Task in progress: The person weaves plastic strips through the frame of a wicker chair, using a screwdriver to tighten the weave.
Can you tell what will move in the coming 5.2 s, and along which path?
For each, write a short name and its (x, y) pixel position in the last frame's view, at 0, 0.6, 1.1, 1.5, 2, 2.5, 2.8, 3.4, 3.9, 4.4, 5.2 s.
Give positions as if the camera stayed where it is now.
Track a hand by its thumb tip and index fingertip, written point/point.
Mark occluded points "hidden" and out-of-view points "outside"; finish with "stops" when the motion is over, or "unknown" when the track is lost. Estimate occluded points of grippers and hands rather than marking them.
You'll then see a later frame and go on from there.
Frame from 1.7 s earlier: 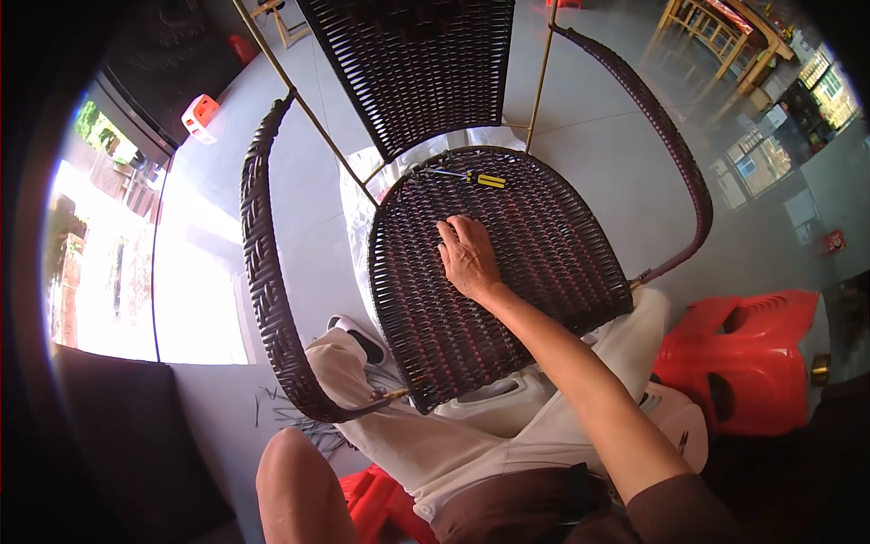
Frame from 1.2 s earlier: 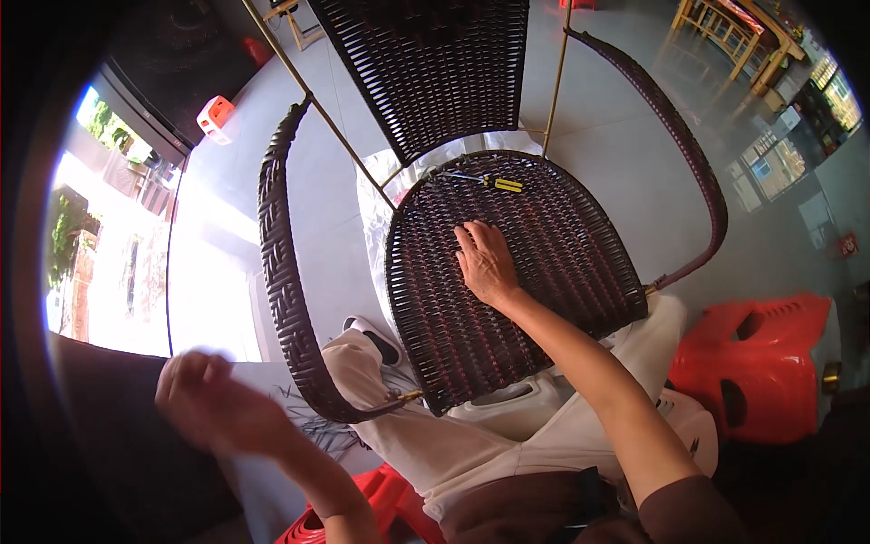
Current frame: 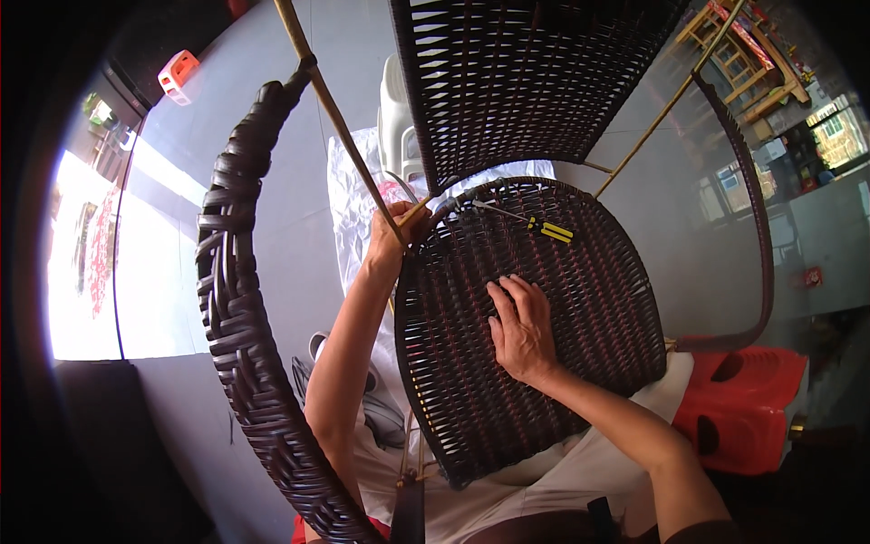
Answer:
dark plastic weaving strip: (398, 182) (444, 207) (451, 206) (470, 190) (452, 197) (433, 222) (431, 220) (425, 231) (425, 228) (424, 226) (426, 215)
left hand: (425, 203)/(429, 213) (435, 212)/(428, 221) (443, 216)/(436, 218) (437, 215)/(432, 214) (431, 204)/(431, 202) (432, 216)/(432, 214) (432, 209)/(432, 219) (428, 216)/(426, 221) (433, 212)/(443, 217) (424, 206)/(424, 211) (418, 208)/(419, 209)
right hand: (491, 319)/(491, 284) (498, 280)/(492, 254) (532, 212)/(542, 226) (472, 212)/(473, 216) (450, 226)/(453, 219) (440, 233)/(445, 223) (440, 225)/(451, 227) (454, 236)/(457, 233) (451, 232)/(449, 229) (432, 238)/(436, 204) (436, 221)/(437, 213)

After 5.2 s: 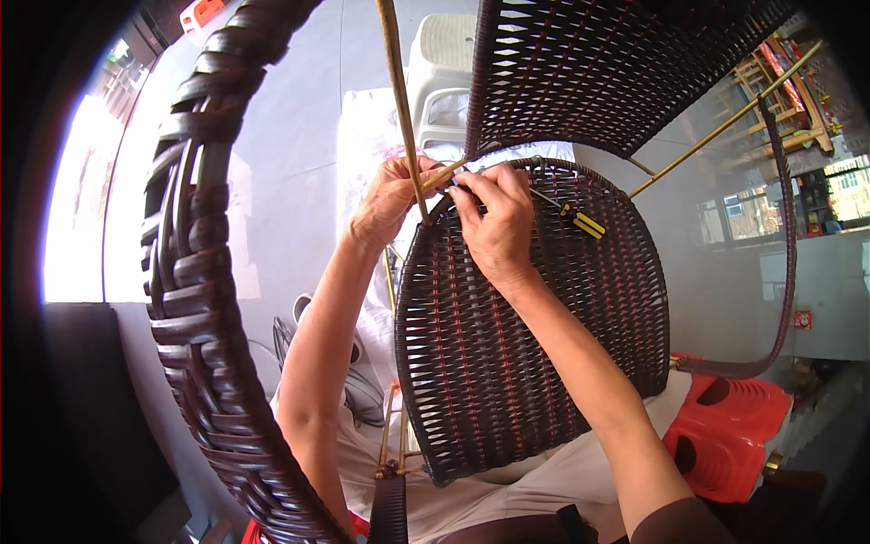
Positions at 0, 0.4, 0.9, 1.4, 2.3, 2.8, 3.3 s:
dark plastic weaving strip: (450, 182) (444, 180) (449, 176) (427, 164) (461, 188) (456, 181) (459, 180)
left hand: (442, 174)/(442, 174) (438, 168)/(437, 158) (457, 185)/(456, 181) (405, 135)/(424, 150) (453, 176)/(461, 186) (434, 213)/(444, 223) (447, 173)/(459, 182)
right hand: (460, 191)/(464, 182) (449, 188)/(454, 177) (455, 172)/(458, 173) (505, 240)/(511, 230) (502, 241)/(510, 225) (496, 234)/(505, 220) (496, 237)/(505, 222)

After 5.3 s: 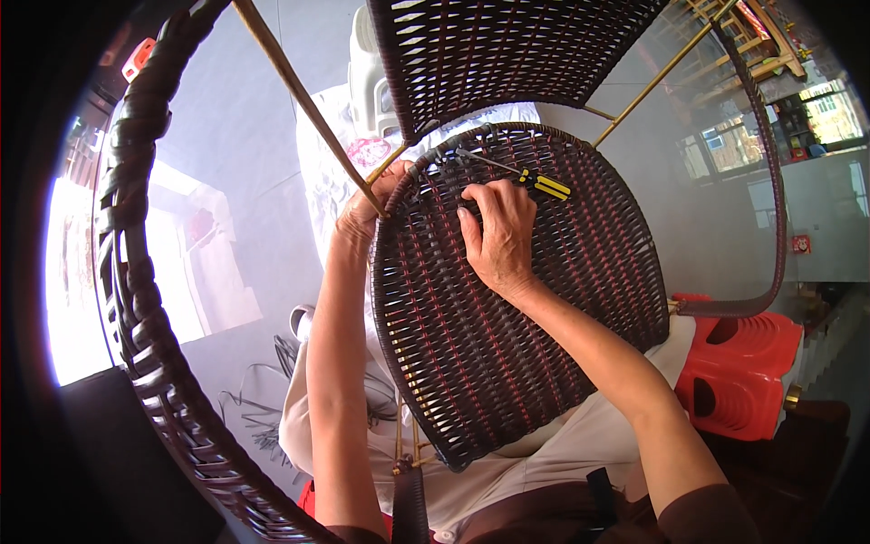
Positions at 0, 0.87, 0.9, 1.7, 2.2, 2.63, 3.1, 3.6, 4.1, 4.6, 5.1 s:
dark plastic weaving strip: (417, 166) (418, 166) (419, 167) (412, 171) (430, 164) (440, 163) (442, 165) (453, 157) (423, 156) (426, 159) (433, 154)
left hand: (409, 174)/(416, 173) (413, 173)/(424, 176) (414, 173)/(425, 176) (407, 174)/(415, 178) (407, 182)/(417, 171) (404, 178)/(420, 176) (404, 177)/(418, 171) (406, 175)/(420, 172) (414, 154)/(397, 174) (412, 163)/(401, 176) (402, 158)/(405, 174)

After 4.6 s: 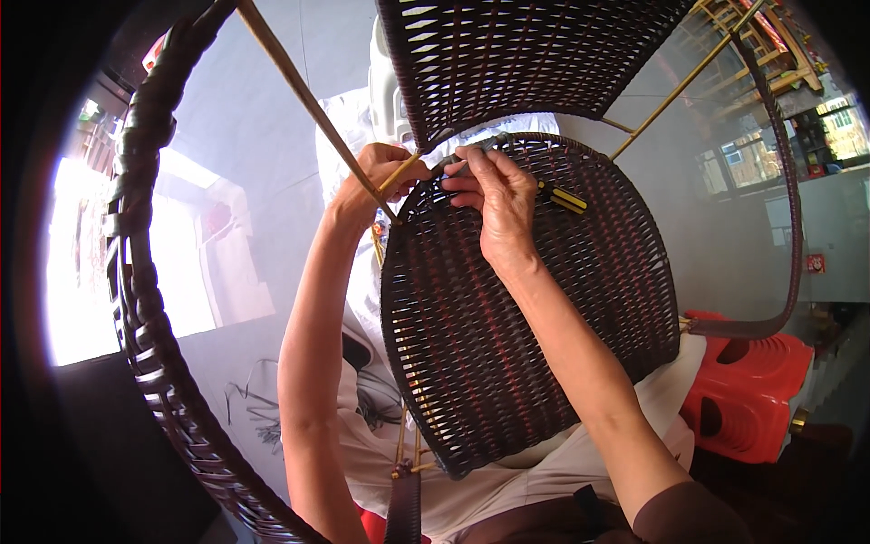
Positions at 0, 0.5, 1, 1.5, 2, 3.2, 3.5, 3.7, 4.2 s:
dark plastic weaving strip: (443, 166) (451, 161) (443, 172) (425, 171) (416, 165) (430, 167) (441, 166) (452, 161) (440, 156)
left hand: (430, 169)/(418, 182) (420, 163)/(422, 179) (419, 161)/(419, 174) (415, 159)/(419, 163) (403, 147)/(404, 156) (401, 169)/(425, 152) (430, 164)/(410, 179) (448, 158)/(411, 186) (451, 151)/(442, 157)
right hand: (471, 150)/(458, 153) (479, 133)/(471, 137) (452, 174)/(454, 184) (429, 173)/(436, 184) (483, 189)/(487, 189) (488, 223)/(493, 219) stops

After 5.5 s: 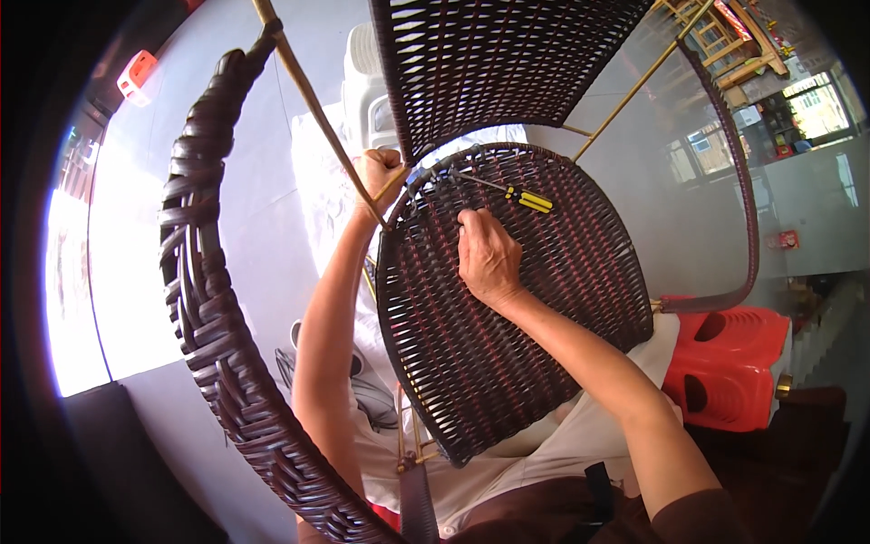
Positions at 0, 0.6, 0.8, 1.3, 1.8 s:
dark plastic weaving strip: (413, 175) (409, 186) (415, 180) (404, 173) (379, 180)
left hand: (412, 163)/(398, 179) (410, 184)/(409, 198) (410, 172)/(405, 187) (407, 147)/(395, 156) (368, 156)/(376, 170)

